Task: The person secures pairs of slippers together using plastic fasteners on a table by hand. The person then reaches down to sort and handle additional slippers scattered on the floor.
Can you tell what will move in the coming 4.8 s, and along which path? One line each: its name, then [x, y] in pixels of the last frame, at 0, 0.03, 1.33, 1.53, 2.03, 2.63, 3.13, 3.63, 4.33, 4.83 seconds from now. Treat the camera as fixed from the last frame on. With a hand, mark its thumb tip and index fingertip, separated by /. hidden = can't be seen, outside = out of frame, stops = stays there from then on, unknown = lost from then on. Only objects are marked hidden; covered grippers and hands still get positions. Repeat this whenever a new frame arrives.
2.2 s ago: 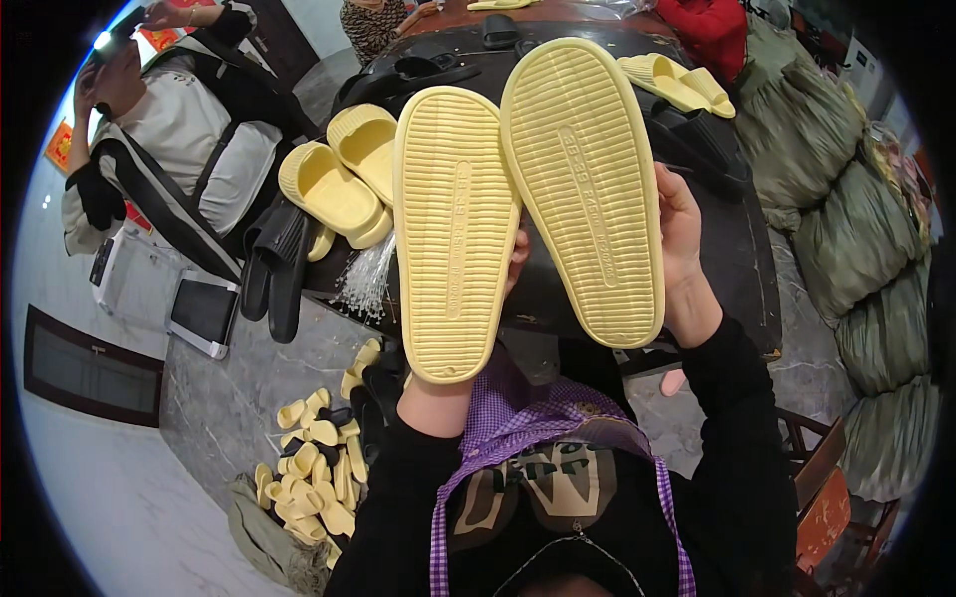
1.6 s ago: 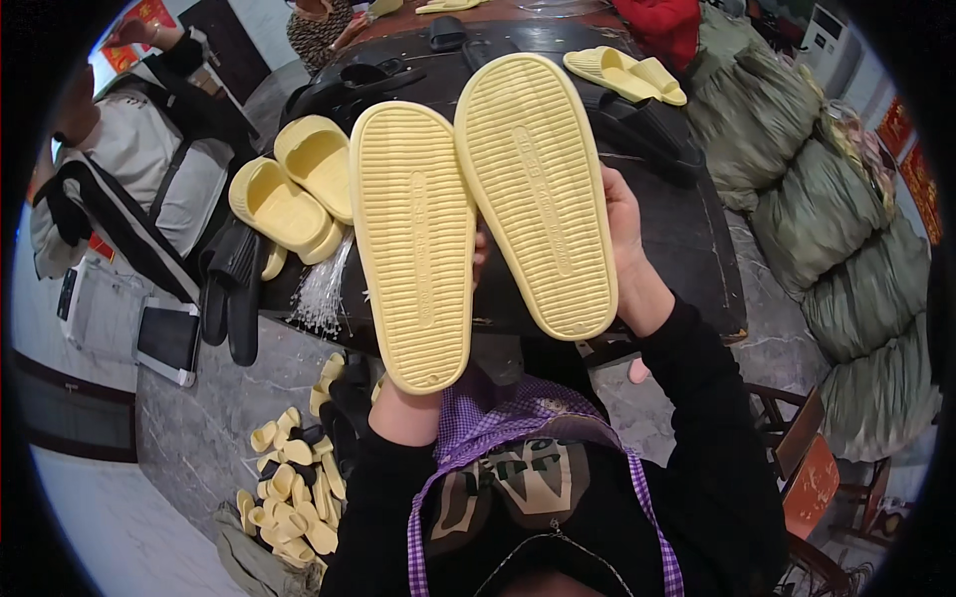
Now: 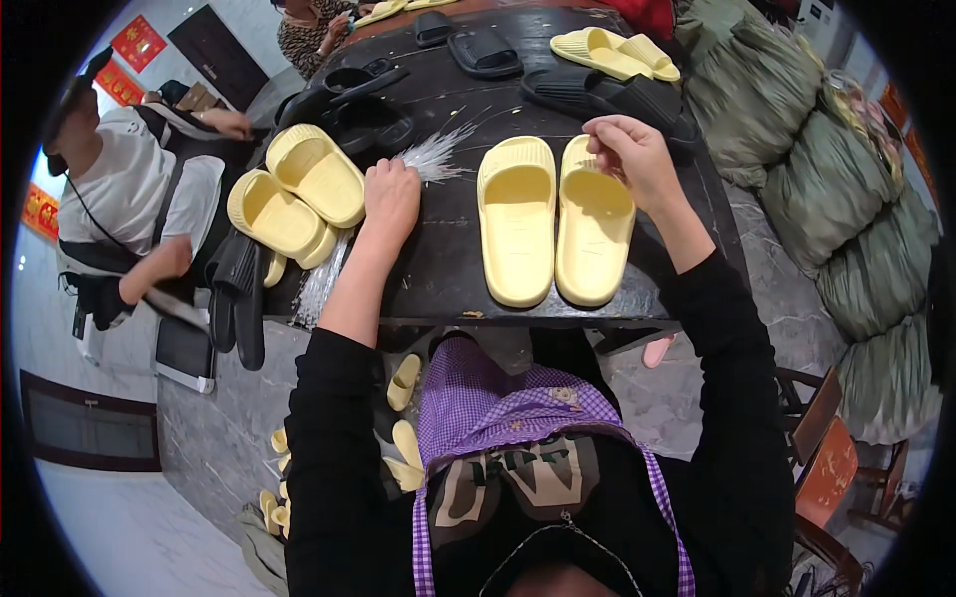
bundle of white plastic fasteners: [353, 231] [353, 232] [349, 232] [357, 227] [386, 211] [382, 226] [378, 206] stops
thin clear plastic fastener: hidden hidden hidden [452, 162] [524, 95] [512, 120] [526, 139] [543, 164] [599, 136] [573, 196]
left hand: [408, 181]/[408, 179] [409, 179]/[409, 177] [453, 156]/[455, 148] [450, 172]/[449, 164] [416, 203]/[414, 197] [404, 239]/[406, 231] [376, 218]/[371, 197] [514, 192]/[526, 182] [530, 231]/[516, 244] [537, 290]/[527, 298]
right hand: [602, 128]/[588, 133] [605, 128]/[591, 133] [487, 155]/[480, 139] [459, 163]/[458, 152] [502, 107]/[502, 117] [534, 73]/[529, 85] [549, 56]/[543, 61] [568, 108]/[560, 121] [619, 111]/[608, 117] [618, 115]/[609, 121]

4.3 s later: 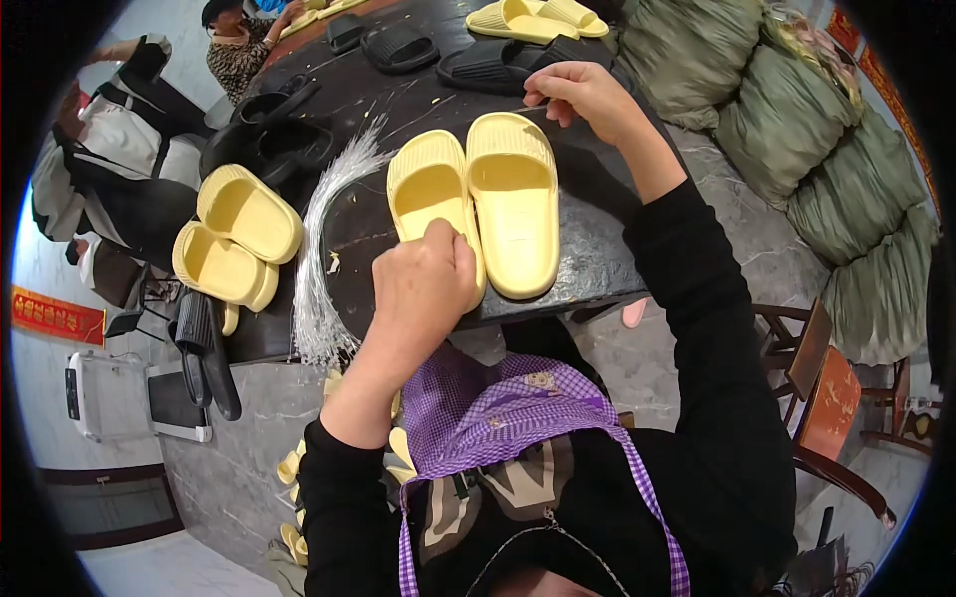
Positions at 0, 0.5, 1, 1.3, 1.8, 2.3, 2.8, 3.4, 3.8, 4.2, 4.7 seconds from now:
thin clear plastic fastener: [515, 113] [499, 185] [498, 183] [496, 182] [499, 157] hidden hidden hidden hidden hidden hidden
left hand: [457, 236]/[446, 253] [477, 298]/[468, 308] [481, 311]/[470, 331] [471, 295]/[465, 310] [482, 221]/[479, 223] [473, 204]/[472, 204] [474, 194]/[472, 194] [478, 190]/[478, 195] [474, 194]/[473, 192] [448, 194]/[449, 187] [450, 192]/[450, 185]
right hand: [535, 80]/[526, 89] [536, 85]/[529, 93] [530, 92]/[526, 101] [529, 94]/[525, 103] [518, 105]/[514, 106] [478, 117]/[487, 116] [477, 123]/[475, 125] [494, 106]/[490, 95] [475, 121]/[472, 119] [476, 114]/[475, 108] [451, 122]/[446, 121]

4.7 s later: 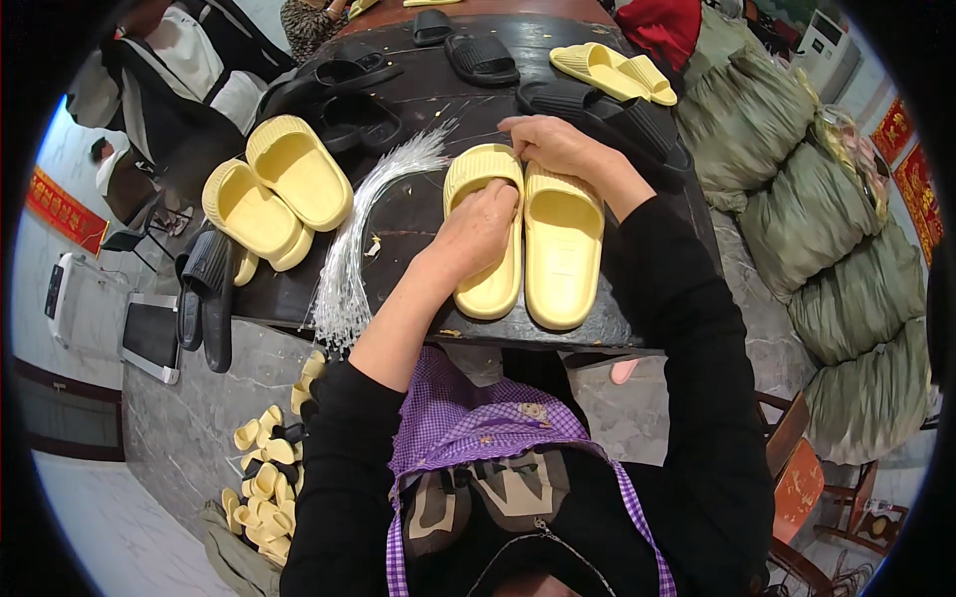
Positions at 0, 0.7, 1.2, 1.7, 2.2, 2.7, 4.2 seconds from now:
yellow slipper: [485, 231] [470, 290] [476, 288] [479, 294] [477, 294] [477, 296] [474, 271]
yellow slipper: [563, 239] [555, 288] [559, 285] [558, 293] [557, 292] [558, 293] [561, 255]
left hand: [508, 210]/[510, 204] [494, 167]/[500, 159] [510, 174]/[512, 177] [510, 175]/[513, 175] [510, 172]/[514, 174] [513, 179]/[514, 178] [437, 251]/[422, 212]
right hand: [522, 146]/[518, 143] [524, 185]/[519, 180] [531, 168]/[531, 168] [526, 180]/[528, 186] [526, 180]/[529, 186] [528, 182]/[527, 183] [609, 224]/[599, 180]

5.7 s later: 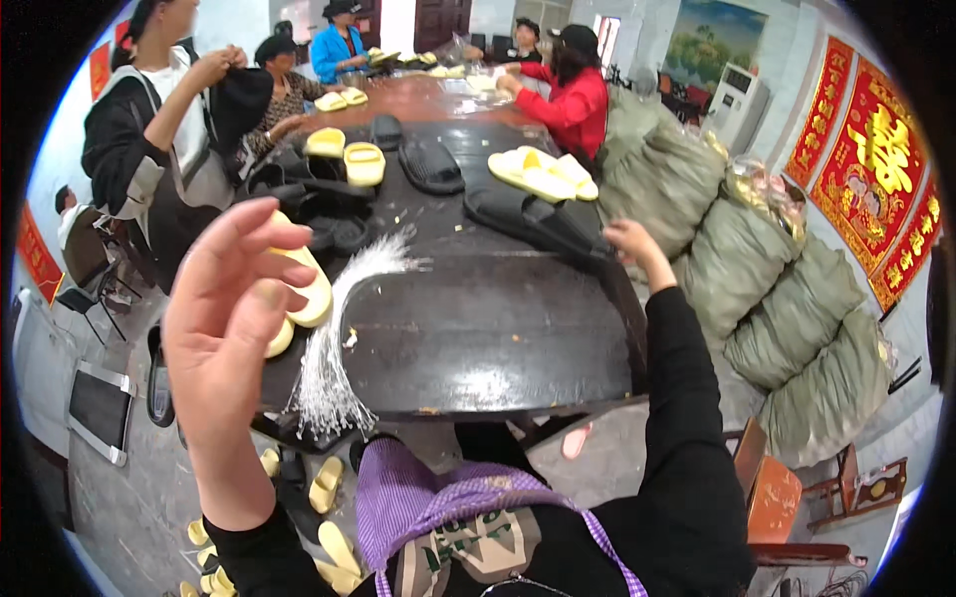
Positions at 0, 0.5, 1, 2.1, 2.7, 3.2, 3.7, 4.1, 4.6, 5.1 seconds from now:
bundle of white plastic fasteners: [333, 313] [333, 313] [333, 313] [333, 313] [333, 313] [333, 313] [341, 323] [341, 314] [349, 299] [349, 299]
black slipper: [550, 224] [525, 256] [478, 312] [414, 334] [420, 335] [459, 342] stops
black slipper: [500, 210] [494, 230] [500, 248] [491, 285] [551, 317] [526, 320] stops
left hand: [268, 280]/[263, 202] [466, 338]/[459, 311] [446, 349]/[450, 336] [369, 360]/[370, 346] [385, 224]/[388, 227] [408, 308]/[401, 295] [357, 293]/[353, 291] [349, 281]/[348, 284] [330, 255]/[335, 253] [392, 312]/[398, 301]
right hand: [604, 232]/[607, 225] [564, 287]/[560, 288] [540, 296]/[534, 288] [535, 248]/[535, 251] [562, 246]/[562, 247] [553, 222]/[546, 222] [539, 236]/[533, 235] [537, 235]/[530, 233] [540, 239]/[534, 237] [411, 323]/[390, 303]

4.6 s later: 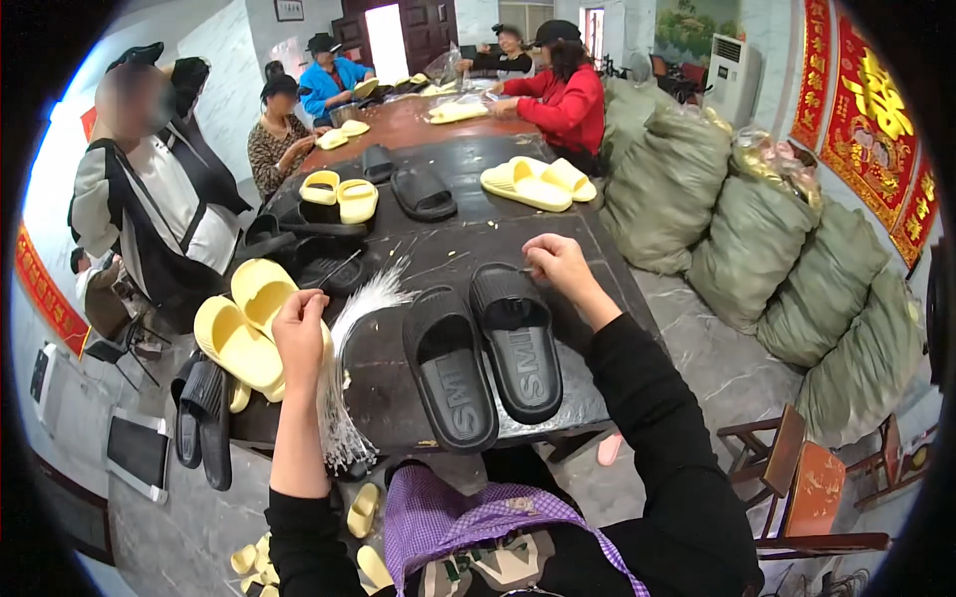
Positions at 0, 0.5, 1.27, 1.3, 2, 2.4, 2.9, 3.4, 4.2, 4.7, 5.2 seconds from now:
thin clear plastic fastener: [335, 272] hidden hidden hidden [468, 342] [484, 334] [488, 331] [494, 328] [493, 315] [487, 326] [494, 338]
left hand: [318, 298]/[322, 295] [374, 349]/[378, 337] [348, 397]/[349, 386] [347, 397]/[348, 386] [459, 351]/[467, 339] [476, 353]/[478, 359] [483, 358]/[486, 360] [488, 357]/[492, 358] [487, 347]/[488, 351] [480, 351]/[484, 359] [489, 333]/[492, 341]
right hand: [528, 252]/[522, 251] [385, 360]/[362, 344] [495, 265]/[473, 290] [502, 259]/[480, 284] [482, 314]/[477, 338] [508, 292]/[497, 305] [505, 293]/[492, 301] [508, 291]/[500, 302] [520, 274]/[507, 276] [545, 239]/[533, 240] [505, 323]/[499, 316]

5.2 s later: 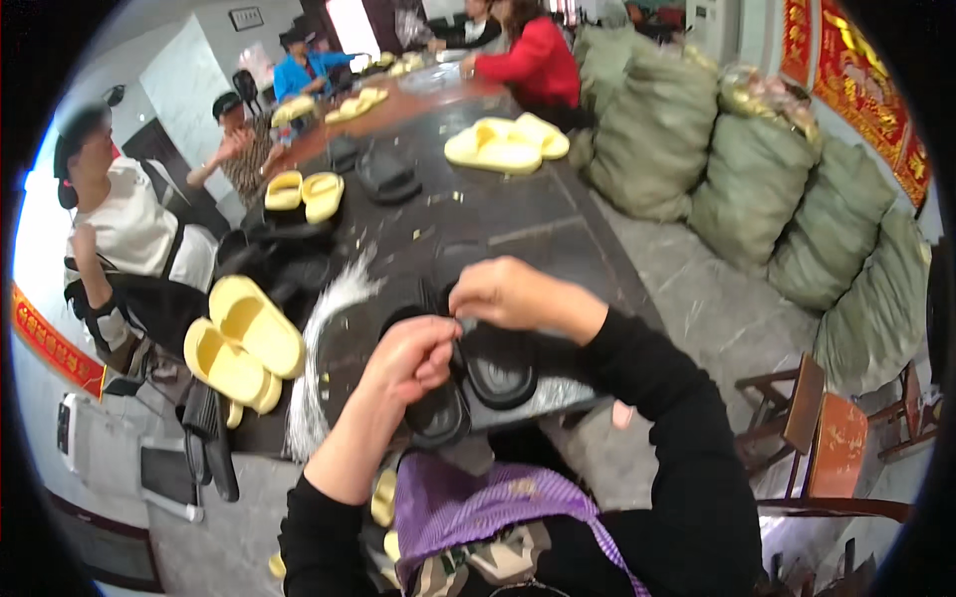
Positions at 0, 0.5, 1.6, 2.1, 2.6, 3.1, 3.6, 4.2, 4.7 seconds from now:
black slipper: [490, 336] [490, 336] [490, 336] [495, 331] [489, 339] [489, 341] [492, 342] [491, 340] [493, 358]
thin clear plastic fastener: [456, 328] [460, 327] [495, 382] [535, 341] [520, 349] hidden hidden [454, 308] [429, 340]
left hand: [450, 324]/[453, 332] [444, 337]/[452, 344] [470, 324]/[472, 330] [481, 299]/[488, 302] [496, 305]/[498, 302] [500, 309]/[502, 304] [499, 321]/[501, 320] [448, 329]/[458, 325] [429, 358]/[439, 362]
right hand: [466, 310]/[457, 303] [481, 314]/[480, 307] [496, 228]/[485, 221] [487, 240]/[485, 237] [459, 249]/[461, 248] [460, 249]/[456, 247] [460, 259]/[456, 250] [464, 256]/[467, 252] [461, 267]/[464, 262]

